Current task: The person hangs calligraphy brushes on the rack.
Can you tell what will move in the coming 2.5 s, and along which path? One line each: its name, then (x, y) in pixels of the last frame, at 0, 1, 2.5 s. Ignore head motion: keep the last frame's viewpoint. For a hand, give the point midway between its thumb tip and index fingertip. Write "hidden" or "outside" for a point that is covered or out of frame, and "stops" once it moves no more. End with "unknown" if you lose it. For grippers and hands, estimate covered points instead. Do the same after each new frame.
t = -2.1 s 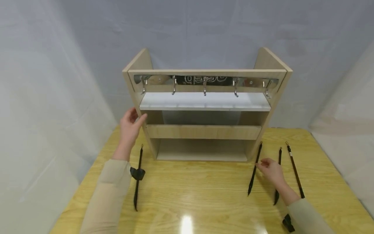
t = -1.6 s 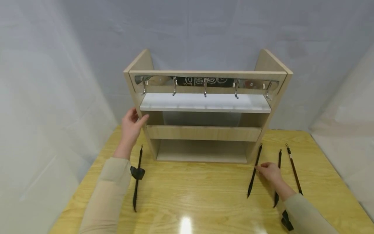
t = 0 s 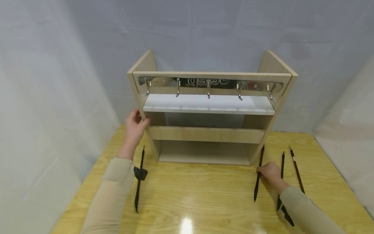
black calligraphy brush: (259, 174) (270, 162) (278, 149)
right hand: (252, 170) (262, 158) (268, 152)

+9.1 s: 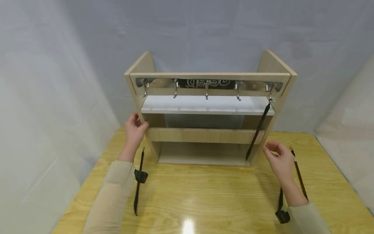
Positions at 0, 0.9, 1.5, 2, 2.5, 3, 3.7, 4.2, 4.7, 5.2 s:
black calligraphy brush: (282, 181) (282, 181) (282, 181) (282, 181) (282, 181) (282, 181) (281, 181) (281, 181) (284, 177) (288, 167)
right hand: (257, 144) (271, 160) (275, 166) (277, 169) (278, 172) (278, 173) (273, 174) (274, 174) (277, 170) (280, 163)

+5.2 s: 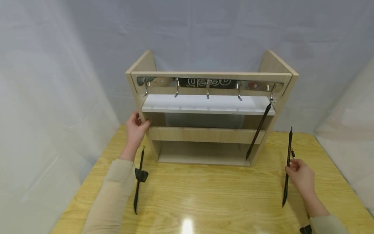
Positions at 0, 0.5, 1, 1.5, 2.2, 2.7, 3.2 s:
black calligraphy brush: (288, 167) (284, 159) (277, 155) (266, 149) (248, 140) (244, 138) (242, 138)
right hand: (280, 163) (277, 157) (270, 155) (258, 152) (241, 143) (237, 141) (236, 140)

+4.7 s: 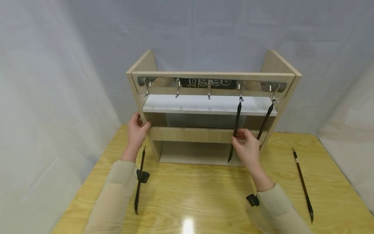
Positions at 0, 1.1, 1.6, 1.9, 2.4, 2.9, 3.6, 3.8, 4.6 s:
right hand: (228, 134) (227, 134) (227, 134) (229, 136) (240, 141) (255, 148) (276, 161) (280, 163) (291, 169)

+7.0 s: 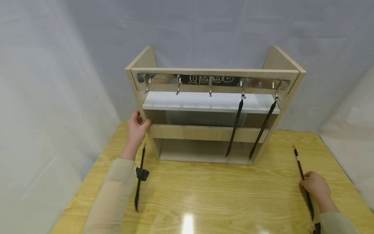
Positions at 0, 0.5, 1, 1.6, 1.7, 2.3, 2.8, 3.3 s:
brown calligraphy brush with white band: (303, 178) (303, 177) (301, 168) (297, 159) (297, 157) (294, 151) (291, 146) (283, 139)
right hand: (294, 177) (295, 176) (293, 167) (289, 159) (288, 159) (284, 155) (277, 154) (266, 148)

